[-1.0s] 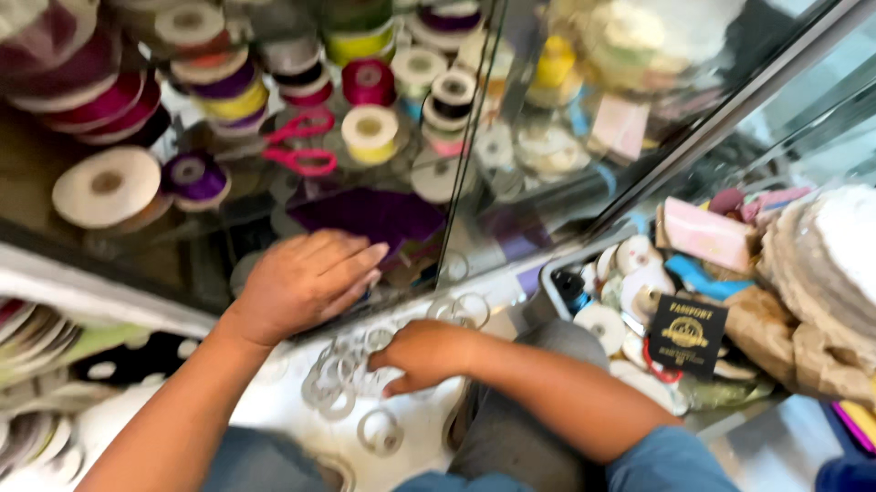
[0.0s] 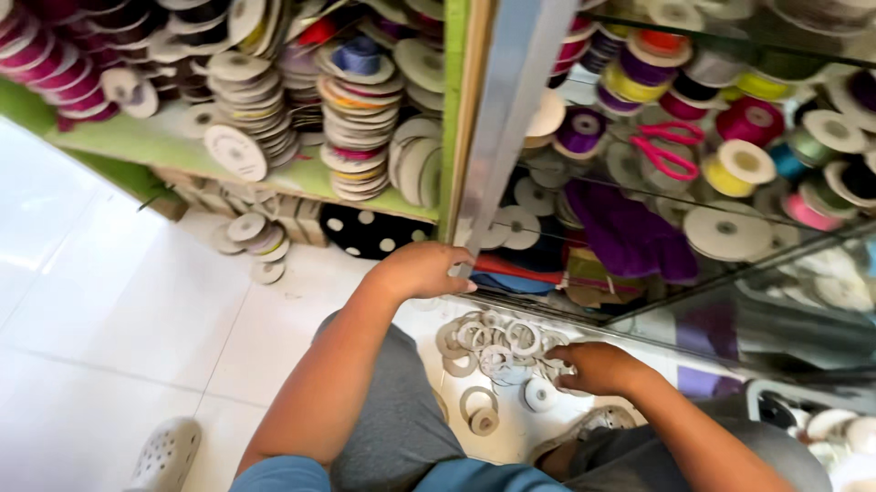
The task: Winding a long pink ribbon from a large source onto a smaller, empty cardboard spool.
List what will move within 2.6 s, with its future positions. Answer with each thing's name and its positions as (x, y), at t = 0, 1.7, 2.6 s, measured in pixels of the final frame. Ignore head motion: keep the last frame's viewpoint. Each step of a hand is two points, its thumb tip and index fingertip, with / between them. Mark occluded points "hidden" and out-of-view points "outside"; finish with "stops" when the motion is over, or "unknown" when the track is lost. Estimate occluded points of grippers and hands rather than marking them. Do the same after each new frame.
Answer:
right hand: (557, 380)/(546, 356) (625, 348)/(618, 326) (628, 307)/(634, 245)

